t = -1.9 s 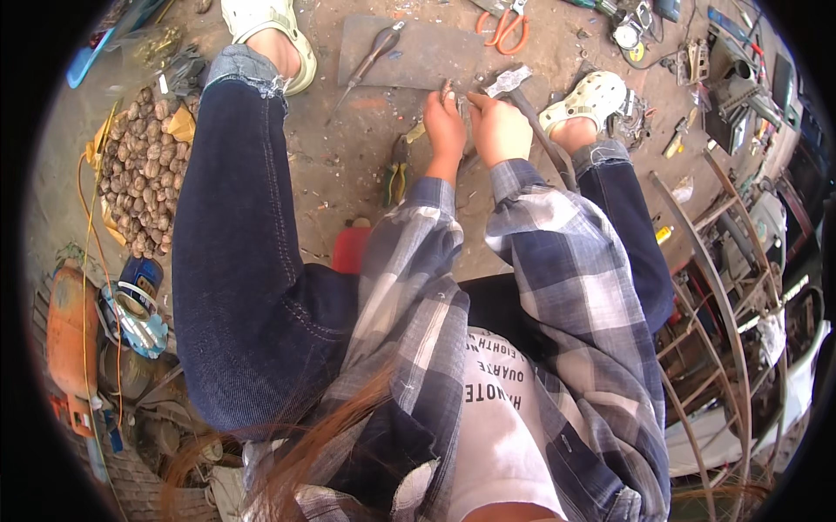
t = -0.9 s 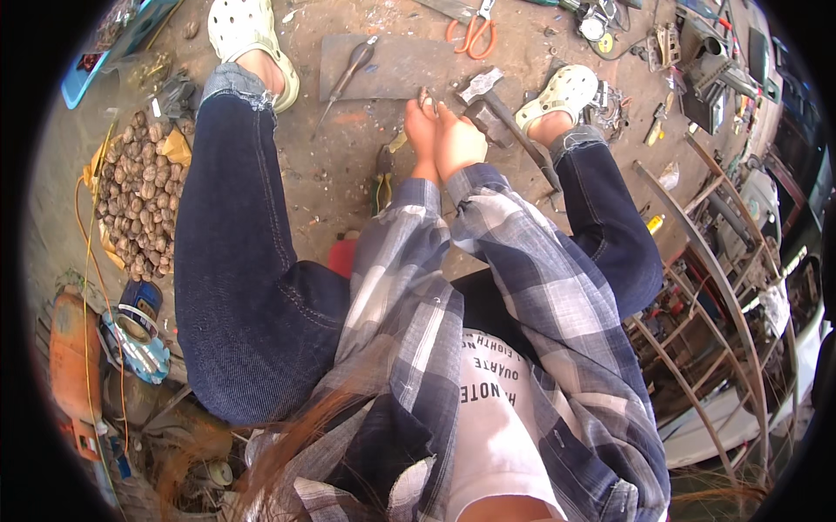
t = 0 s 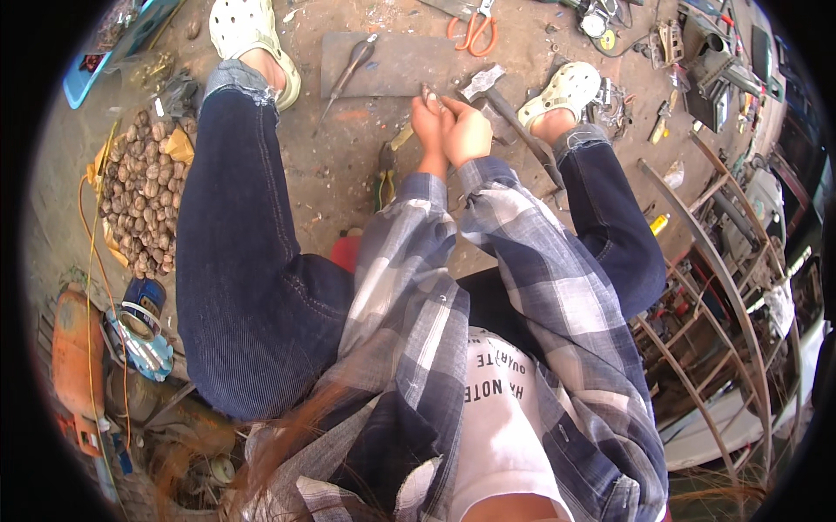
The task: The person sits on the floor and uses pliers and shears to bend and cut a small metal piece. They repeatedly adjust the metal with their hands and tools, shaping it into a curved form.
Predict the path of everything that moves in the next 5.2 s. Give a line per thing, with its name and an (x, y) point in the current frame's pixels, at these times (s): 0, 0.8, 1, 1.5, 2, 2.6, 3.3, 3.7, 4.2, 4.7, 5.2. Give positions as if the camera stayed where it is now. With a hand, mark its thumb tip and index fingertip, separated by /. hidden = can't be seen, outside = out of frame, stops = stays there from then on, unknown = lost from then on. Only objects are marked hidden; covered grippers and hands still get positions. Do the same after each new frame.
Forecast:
green-handled screwdriver: (442, 102) (442, 95) (450, 101) (469, 110) (514, 135) (705, 315) (722, 329) (716, 331) (704, 307) (590, 133) (526, 83)
small copper ring: hidden hidden hidden hidden hidden (608, 179) (635, 241) (628, 245) (619, 229) (606, 110) (584, 132)
short dark metal rod: (425, 93) (406, 91) (400, 77) hidden hidden hidden hidden hidden hidden (437, 110) (437, 110)
left hand: (432, 96)/(430, 100) (409, 92)/(415, 97) (415, 84)/(399, 80) (426, 77)/(425, 61) (423, 82)/(424, 72) (601, 190)/(615, 162) (624, 258)/(641, 231) (613, 251)/(641, 250) (606, 241)/(618, 221) (587, 159)/(579, 81) (562, 171)/(556, 114)
right hand: (441, 107)/(446, 102) (448, 103)/(450, 97) (447, 107)/(451, 102) (457, 113)/(461, 109) (484, 127)/(483, 121) (622, 219)/(626, 189) (635, 250)/(640, 228) (636, 247)/(635, 226) (625, 230)/(625, 213) (550, 111)/(555, 88) (362, 197)/(379, 189)

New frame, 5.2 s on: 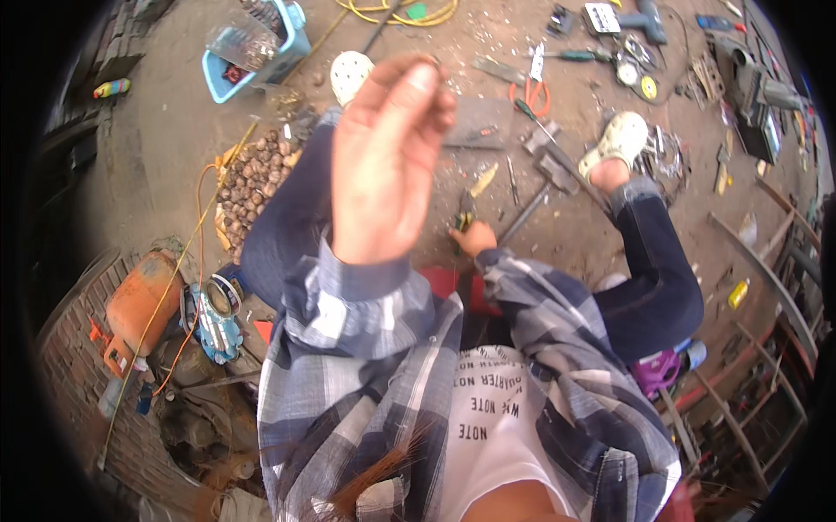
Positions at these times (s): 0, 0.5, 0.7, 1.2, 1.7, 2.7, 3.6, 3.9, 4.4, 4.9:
green and yellow pliers: (465, 215) (475, 212) (483, 209) (584, 179) (598, 182) (589, 200) (600, 200) (614, 202) (607, 194) (605, 197)
small copper ring: (435, 67) (453, 91) (468, 84) (512, 82) (545, 89) (563, 88) (553, 95) (557, 119) hidden hidden
left hand: (414, 79)/(426, 66) (435, 105)/(446, 94) (454, 98)/(465, 87) (501, 97)/(507, 81) (543, 99)/(544, 96) (563, 103)/(549, 102) (548, 106)/(549, 138) (557, 124)/(544, 127) (555, 130)/(533, 123) (560, 133)/(539, 127)
right hand: (451, 233)/(468, 231) (458, 232)/(473, 231) (469, 214)/(474, 218) (586, 204)/(575, 193) (584, 248)/(571, 218) (580, 225)/(577, 217) (577, 232)/(577, 213) (599, 247)/(568, 208) (594, 253)/(592, 237) (596, 255)/(600, 239)

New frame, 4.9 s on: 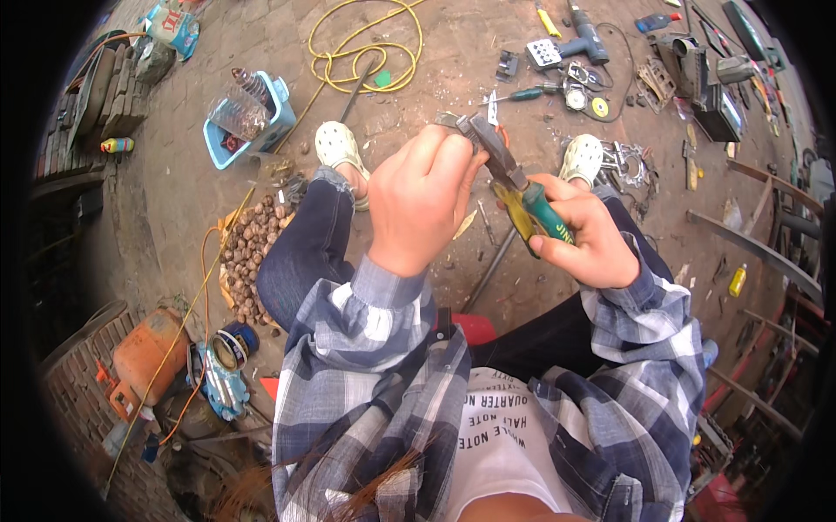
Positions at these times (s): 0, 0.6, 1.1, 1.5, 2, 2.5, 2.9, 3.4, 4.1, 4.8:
green and yellow pliers: (515, 185) (511, 184) (506, 187) (491, 204) (509, 203) (505, 205) (503, 206) (507, 197) (555, 133) (548, 132)
small copper ring: hidden hidden hidden (459, 139) (442, 131) (447, 132) (450, 136) (439, 135) (513, 185) (528, 185)
left hand: (482, 156)/(463, 154) (480, 160)/(459, 155) (480, 157)/(460, 153) (465, 143)/(451, 147) (428, 133)/(450, 160) (437, 138)/(450, 152) (439, 138)/(451, 149) (422, 131)/(436, 171) (501, 166)/(502, 208) (520, 199)/(513, 175)
right hand: (540, 250)/(542, 238) (534, 241)/(539, 235) (523, 242)/(525, 239) (504, 253)/(501, 258) (518, 270)/(524, 263) (517, 262)/(520, 256) (513, 252)/(514, 232) (517, 249)/(503, 228) (518, 202)/(519, 171) (546, 186)/(524, 177)

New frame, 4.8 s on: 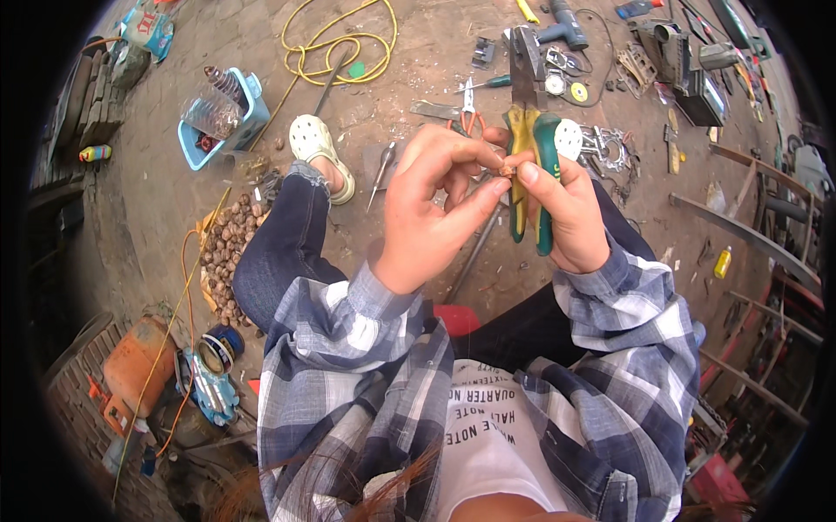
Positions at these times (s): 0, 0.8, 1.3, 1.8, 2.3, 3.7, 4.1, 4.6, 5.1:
green and yellow pliers: (526, 115) (536, 115) (536, 113) (527, 120) (522, 118) (520, 122) (502, 164) (493, 177) (489, 179)
small copper ring: (507, 171) (507, 177) (506, 180) (506, 183) (507, 182) (494, 162) (444, 129) (426, 124) (424, 125)
left hand: (498, 185)/(490, 161) (491, 186)/(493, 169) (491, 187)/(494, 173) (488, 189)/(493, 173) (489, 187)/(493, 169) (482, 169)/(487, 141) (436, 140)/(433, 114) (425, 138)/(407, 112) (426, 138)/(406, 115)
right hand: (526, 171)/(502, 162) (515, 177)/(511, 161) (518, 180)/(512, 160) (517, 185)/(516, 165) (518, 182)/(514, 165) (509, 188)/(510, 167) (510, 220)/(510, 208) (503, 224)/(507, 207) (501, 230)/(503, 213)

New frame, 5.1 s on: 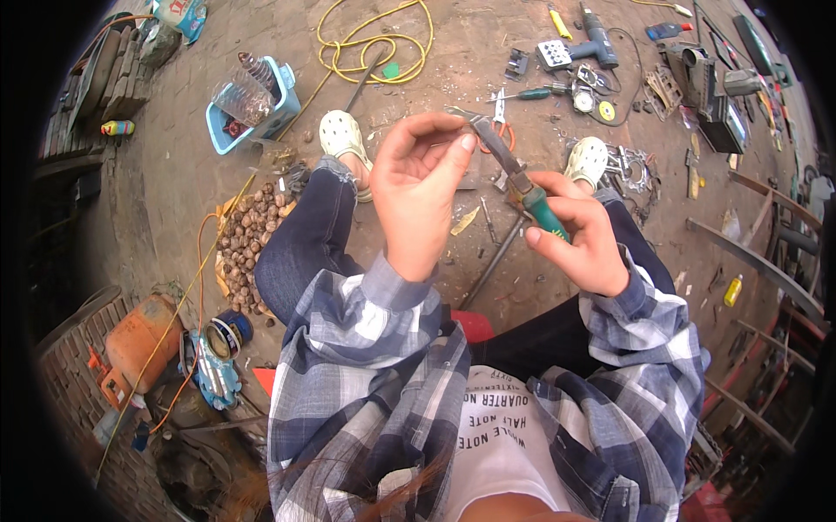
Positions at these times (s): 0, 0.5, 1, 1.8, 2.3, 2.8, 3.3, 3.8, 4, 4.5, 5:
green and yellow pliers: (524, 189) (522, 188) (524, 193) (521, 188) (519, 187) (519, 186) (521, 182) (522, 184) (526, 183) (534, 193) (529, 212)
small copper ring: (469, 130) (471, 129) (481, 138) (477, 130) (474, 129) (477, 131) (477, 129) (479, 127) (482, 128) (478, 132) (499, 155)
left hand: (470, 143)/(453, 119) (472, 143)/(456, 117) (474, 144)/(466, 123) (468, 140)/(467, 121) (466, 139)/(461, 126) (468, 140)/(467, 131) (467, 138)/(466, 128) (470, 139)/(469, 124) (468, 138)/(473, 120) (467, 141)/(469, 120) (492, 161)/(493, 142)
right hand: (532, 239)/(534, 223) (528, 238)/(527, 220) (521, 231)/(529, 230) (520, 228)/(526, 210) (518, 229)/(530, 216) (516, 229)/(525, 213) (521, 228)/(531, 217) (520, 225)/(518, 208) (522, 232)/(516, 213) (528, 238)/(535, 218) (510, 240)/(511, 214)

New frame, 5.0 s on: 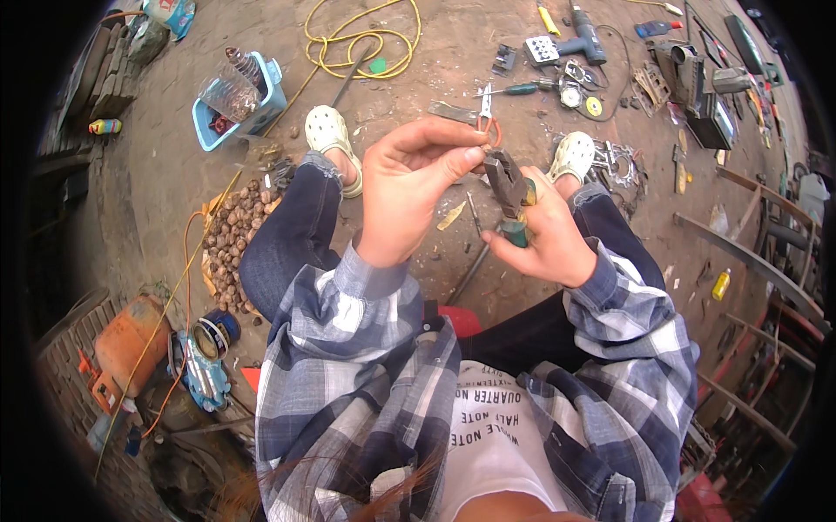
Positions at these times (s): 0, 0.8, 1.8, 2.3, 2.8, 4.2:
small copper ring: (485, 149) (473, 143) (461, 131) (463, 134) (469, 139) (463, 141)
left hand: (477, 155)/(478, 135) (464, 141)/(479, 126) (463, 140)/(468, 115) (462, 144)/(467, 119) (468, 150)/(469, 125) (465, 155)/(463, 129)
right hand: (495, 234)/(497, 209) (498, 273)/(516, 266) (517, 232)/(502, 247) (515, 234)/(490, 227) (504, 235)/(522, 227) (508, 230)/(516, 235)

